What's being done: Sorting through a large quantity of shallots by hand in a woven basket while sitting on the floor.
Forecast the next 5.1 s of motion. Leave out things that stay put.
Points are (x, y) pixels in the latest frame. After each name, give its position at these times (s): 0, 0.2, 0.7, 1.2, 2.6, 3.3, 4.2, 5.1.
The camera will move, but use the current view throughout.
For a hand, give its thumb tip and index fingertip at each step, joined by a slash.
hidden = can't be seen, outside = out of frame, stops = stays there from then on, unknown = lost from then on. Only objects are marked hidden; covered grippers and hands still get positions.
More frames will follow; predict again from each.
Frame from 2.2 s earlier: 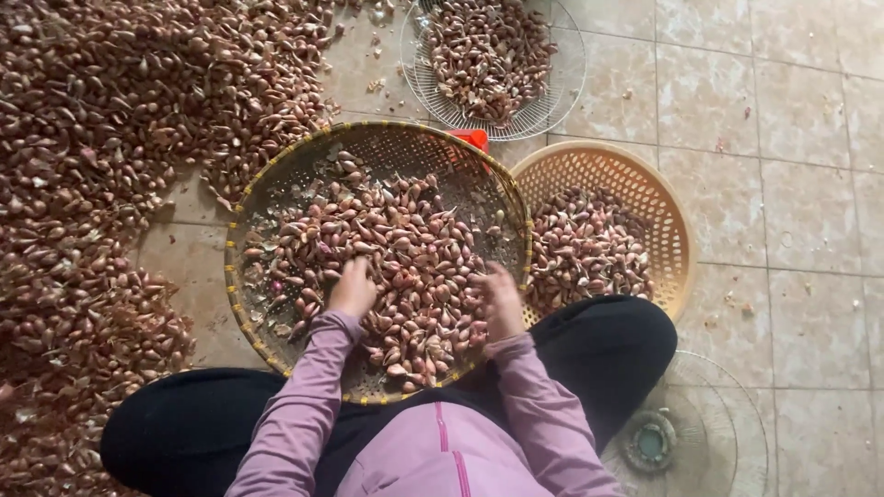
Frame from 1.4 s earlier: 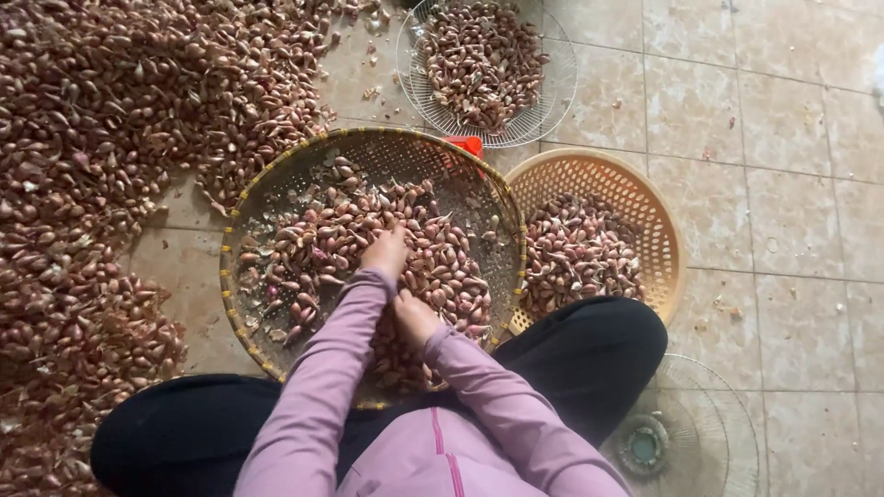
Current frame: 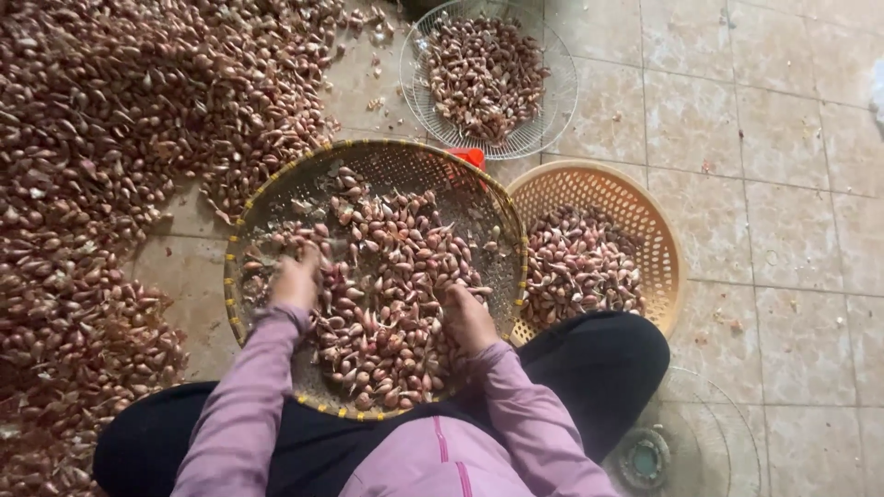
batch of pink shallots: (384, 293) (390, 294) (389, 289) (393, 285) (386, 281) (389, 285) (379, 282) (370, 281)
left hand: (313, 251)/(301, 259) (351, 315)/(366, 315) (408, 282)/(414, 273) (375, 240)/(376, 224) (364, 259)/(361, 248) (439, 298)/(452, 298) (393, 277)/(374, 242) (383, 330)/(386, 311)
right hand: (441, 297)/(441, 290) (451, 301)/(444, 289) (433, 323)/(420, 314) (425, 329)/(412, 320) (440, 323)/(432, 301) (461, 294)/(453, 306) (462, 275)/(458, 263) (423, 251)/(418, 238)

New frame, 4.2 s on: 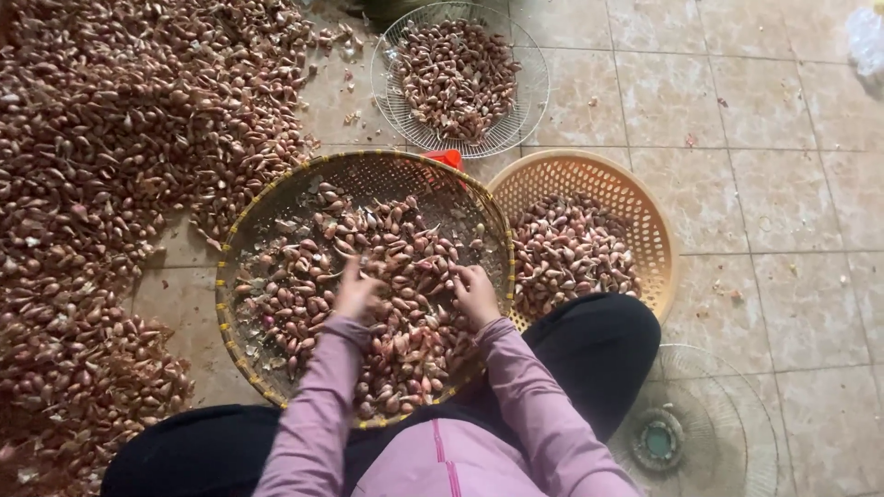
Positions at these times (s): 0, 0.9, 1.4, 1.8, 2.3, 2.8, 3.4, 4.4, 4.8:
left hand: (385, 290)/(364, 259) (378, 344)/(381, 325) (343, 282)/(339, 272) (362, 266)/(356, 260) (382, 260)/(384, 257) (407, 326)/(401, 334) (374, 327)/(372, 323) (274, 310)/(271, 293) (396, 292)/(393, 294)
right hand: (454, 282)/(449, 270) (414, 262)/(407, 249) (418, 307)/(415, 302) (422, 308)/(417, 283) (433, 309)/(420, 289) (408, 340)/(403, 328) (418, 323)/(412, 314) (423, 321)/(417, 313) (432, 317)/(429, 309)

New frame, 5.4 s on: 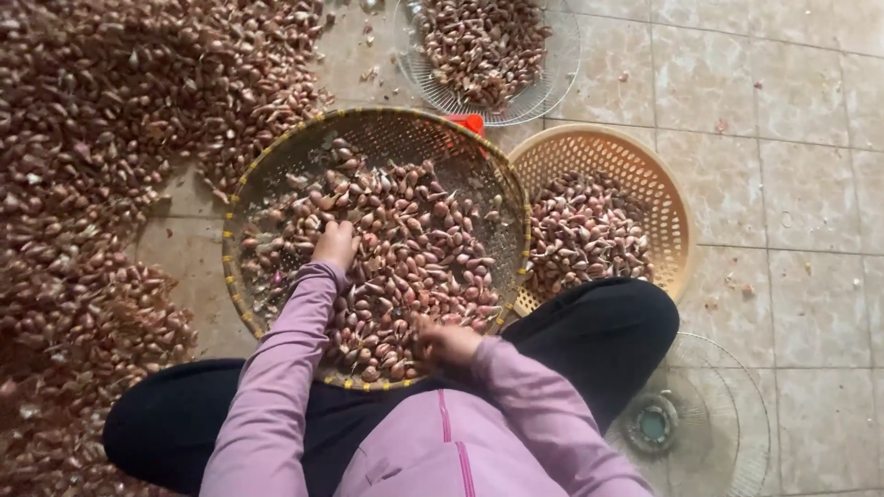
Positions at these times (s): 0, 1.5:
left hand: (360, 240)/(347, 234) (332, 303)/(350, 292)
right hand: (431, 353)/(416, 351) (428, 302)/(427, 299)

